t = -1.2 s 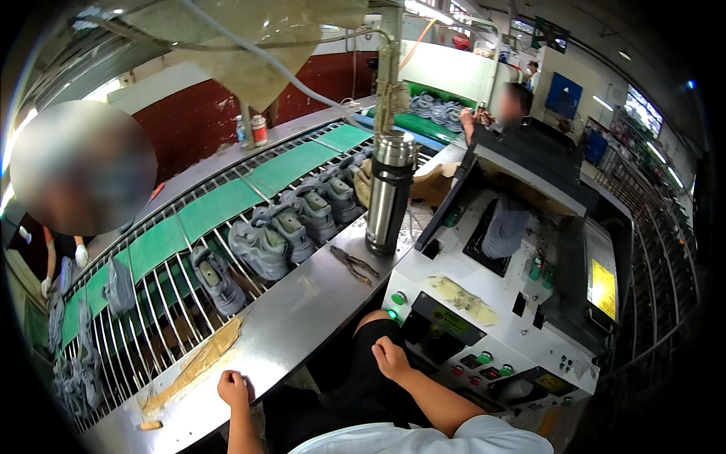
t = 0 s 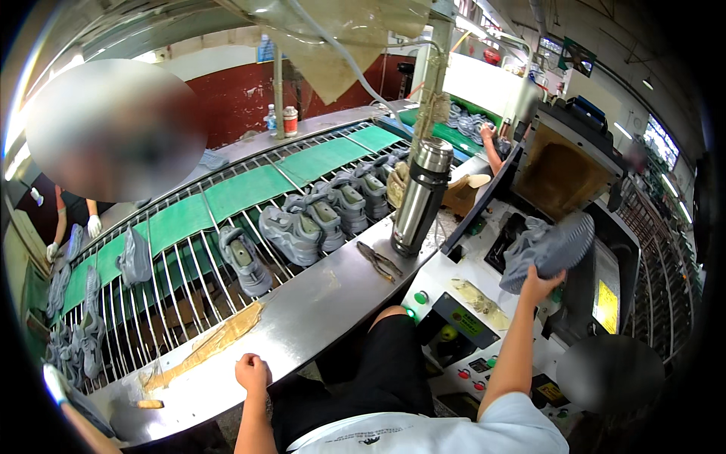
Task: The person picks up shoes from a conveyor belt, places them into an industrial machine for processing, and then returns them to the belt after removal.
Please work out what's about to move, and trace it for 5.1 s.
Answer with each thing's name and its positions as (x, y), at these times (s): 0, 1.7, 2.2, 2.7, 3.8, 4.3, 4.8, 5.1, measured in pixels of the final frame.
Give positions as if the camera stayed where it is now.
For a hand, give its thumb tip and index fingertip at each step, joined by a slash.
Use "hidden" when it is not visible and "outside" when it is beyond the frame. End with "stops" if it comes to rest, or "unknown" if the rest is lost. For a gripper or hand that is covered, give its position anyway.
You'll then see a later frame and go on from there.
gray sneaker: (547, 253) (207, 271) (212, 280) stops
gray sneaker: (135, 258) (135, 258) (135, 258) (135, 254) (246, 377) (249, 376) (246, 390) (299, 372)
left hand: (256, 359)/(257, 359) (227, 290)/(198, 283) (198, 310)/(182, 297) (146, 279)/(141, 258) (248, 366)/(240, 351) (267, 387)/(239, 382) (240, 416)/(229, 391) (277, 408)/(282, 378)

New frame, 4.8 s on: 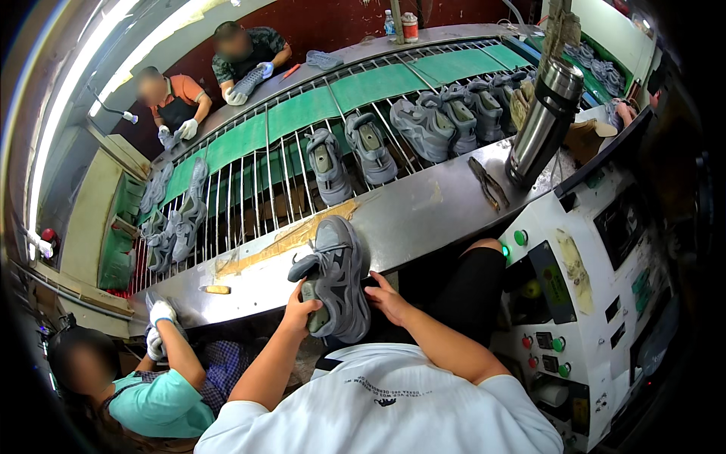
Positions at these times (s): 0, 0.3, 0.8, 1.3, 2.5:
gray sneaker: (335, 279) (397, 270) (612, 257) (633, 228) (618, 232)
left hand: (318, 304)/(317, 277) (361, 302)/(378, 271) (413, 254)/(410, 254) (406, 262)/(404, 262) (434, 265)/(441, 266)
right hand: (365, 289)/(366, 275) (424, 281)/(393, 271) (632, 265)/(641, 251) (640, 208)/(656, 218) (661, 332)/(673, 336)

